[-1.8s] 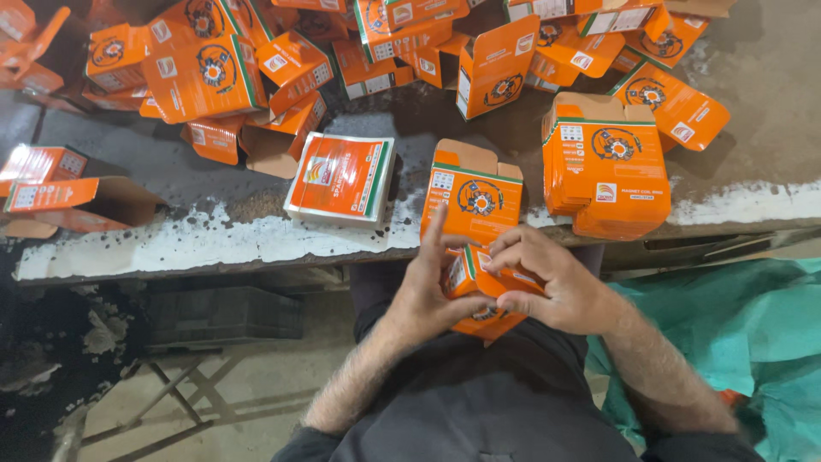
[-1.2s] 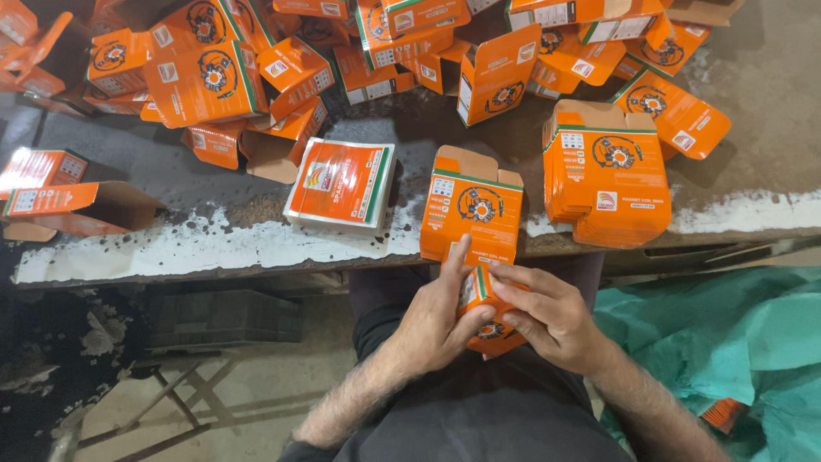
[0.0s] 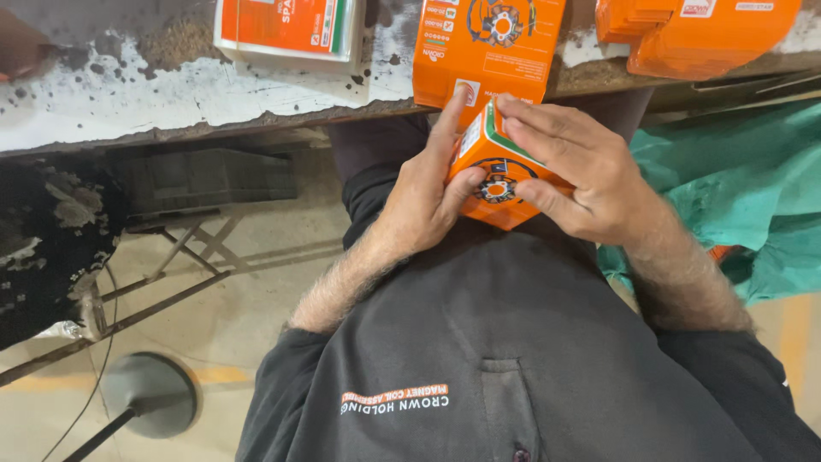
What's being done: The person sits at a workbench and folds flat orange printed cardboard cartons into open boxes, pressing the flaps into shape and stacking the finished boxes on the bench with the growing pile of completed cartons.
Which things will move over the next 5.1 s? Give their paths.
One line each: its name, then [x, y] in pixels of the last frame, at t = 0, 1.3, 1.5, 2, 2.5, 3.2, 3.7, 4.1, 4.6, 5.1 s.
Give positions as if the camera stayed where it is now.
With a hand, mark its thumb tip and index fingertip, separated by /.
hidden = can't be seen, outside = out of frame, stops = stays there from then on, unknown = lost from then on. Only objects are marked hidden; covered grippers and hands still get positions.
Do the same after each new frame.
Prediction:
orange printed carton: [503, 169] hidden hidden hidden outside stops
orange printed carton: [490, 38] [490, 38] [471, 28] [499, 28] outside [514, 147] [469, 171] [497, 203] [518, 216] [532, 193]
left hand: [479, 175]/[452, 92] [429, 153]/[379, 76] [480, 127]/[444, 45] [512, 82]/outside [410, 66]/[377, 23] [493, 165]/[463, 94] [469, 142]/[398, 16] [505, 187]/[450, 57] [497, 193]/[467, 93] [494, 197]/[465, 107]

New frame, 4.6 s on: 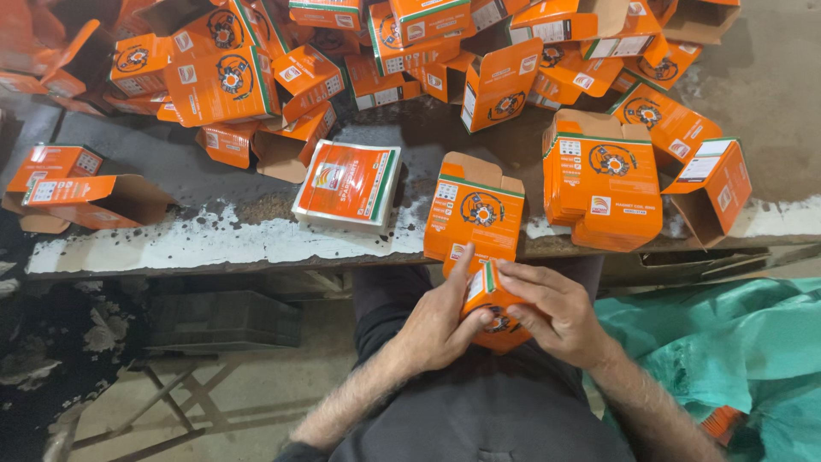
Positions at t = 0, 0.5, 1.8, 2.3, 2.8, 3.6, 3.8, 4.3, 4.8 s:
orange printed carton: [709, 190] [709, 190] [709, 190] [718, 176] [726, 153] [737, 124] stops
orange printed carton: [495, 305] [506, 299] hidden hidden hidden [513, 16] stops
orange printed carton: [476, 208] [476, 208] [476, 208] [476, 208] [476, 208] [480, 171] [466, 156] [494, 250] [494, 271]
left hand: [486, 315]/[461, 245] [484, 320]/[460, 254] [422, 298]/[387, 249] [423, 304]/[399, 255] [466, 290]/[445, 235] [468, 231]/[444, 192] [435, 229]/[420, 200] [482, 287]/[461, 235] [464, 273]/[425, 204]
right hand: [509, 309]/[503, 282] [536, 291]/[527, 269] unknown

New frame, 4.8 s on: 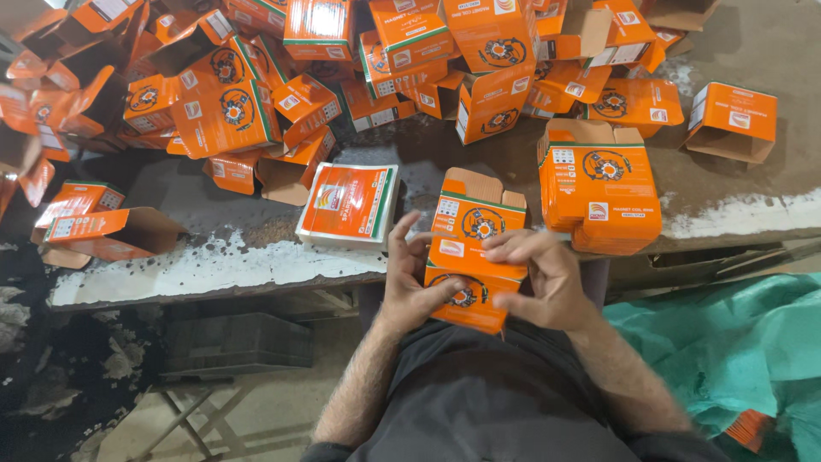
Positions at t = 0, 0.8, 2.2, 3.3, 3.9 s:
orange printed carton: [472, 282] [494, 315] [491, 312] hidden hidden
orange printed carton: [477, 209] [477, 209] [477, 209] [477, 209] [452, 226]
left hand: [463, 285]/[421, 220] [489, 305]/[461, 246] [474, 311]/[445, 255] [430, 294]/[393, 250] [488, 253]/[457, 209]
right hand: [499, 295]/[512, 261] [496, 317]/[484, 287] [506, 312]/[493, 280] [560, 101]/[549, 107] [480, 221]/[480, 191]

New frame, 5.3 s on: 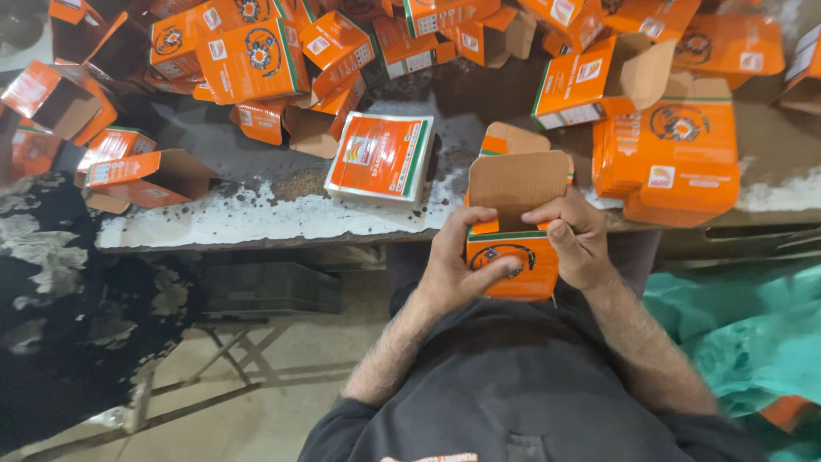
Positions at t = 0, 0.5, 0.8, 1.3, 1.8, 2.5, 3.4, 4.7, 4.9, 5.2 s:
orange printed carton: [516, 237] [469, 205] [513, 237] [522, 264] [527, 281] [540, 286] [537, 278] [528, 285] [518, 269] [435, 207]
left hand: [512, 265]/[487, 215] [462, 216]/[429, 180] [504, 261]/[473, 214] [510, 263]/[482, 196] [528, 293]/[488, 188] [519, 295]/[495, 225] [513, 284]/[486, 220] [507, 285]/[490, 227] [492, 280]/[478, 222] [429, 183]/[419, 128]
right hand: [554, 228]/[533, 219] [529, 280]/[538, 270] [579, 202]/[554, 182] [548, 258]/[529, 226] [532, 279]/[520, 243] [565, 275]/[556, 246] [594, 292]/[558, 256] [557, 311]/[549, 259] [607, 300]/[599, 234] [568, 293]/[558, 262]

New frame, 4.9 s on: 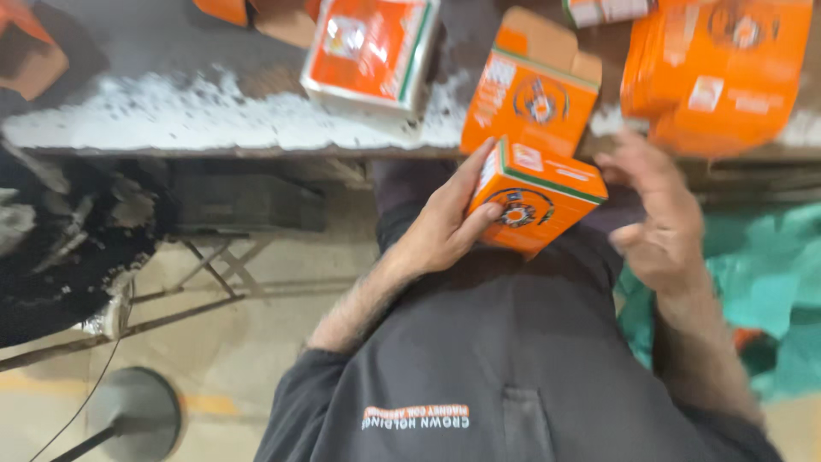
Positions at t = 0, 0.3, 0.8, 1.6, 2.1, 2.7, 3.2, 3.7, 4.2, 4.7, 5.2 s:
orange printed carton: [532, 196] [439, 114] hidden hidden outside outside outside outside outside hidden hidden
orange printed carton: [534, 87] [534, 87] [534, 87] [530, 110] [554, 97] [531, 167] [526, 188] [537, 209] [550, 234] [561, 223] [544, 216]
left hand: [495, 207]/[486, 138] [431, 84]/[423, 6] [470, 50]/outside [546, 154]/[511, 79] [527, 143]/[494, 78] [505, 183]/[473, 109] [509, 192]/[489, 158] [519, 209]/[475, 98] [544, 225]/[511, 125] [528, 226]/[515, 142] [525, 210]/[504, 127]
right hand: [628, 237]/[629, 160] [572, 224]/[565, 190] [548, 226]/[544, 203] [533, 86]/[541, 43] [494, 83]/[503, 22] [558, 149]/[597, 72] [560, 174]/[557, 176] [543, 202]/[559, 188] [542, 234]/[544, 198] [592, 205]/[585, 167] [563, 224]/[554, 170]

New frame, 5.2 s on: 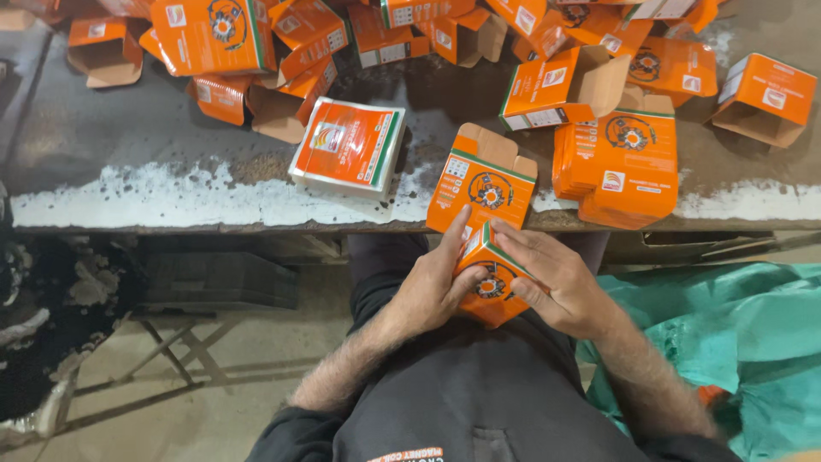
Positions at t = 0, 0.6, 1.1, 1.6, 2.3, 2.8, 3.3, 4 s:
orange printed carton: [495, 275] [473, 224] hidden hidden hidden hidden hidden hidden
orange printed carton: [484, 186] [484, 186] [480, 195] [490, 194] [460, 213] [478, 236] [483, 261] [495, 274]
left hand: [483, 273]/[459, 205] [385, 214]/[370, 175] [478, 228]/[457, 178] [486, 211]/[450, 163] [441, 227]/[411, 175] [465, 244]/[450, 212] [480, 263]/[437, 170] [486, 271]/[463, 202]
right hand: [515, 284]/[502, 239] [507, 184]/[493, 158] [485, 192]/[490, 161] [464, 163]/[476, 124] [485, 208]/[509, 141] [506, 230]/[509, 228] [498, 254]/[506, 244] [501, 274]/[496, 244]

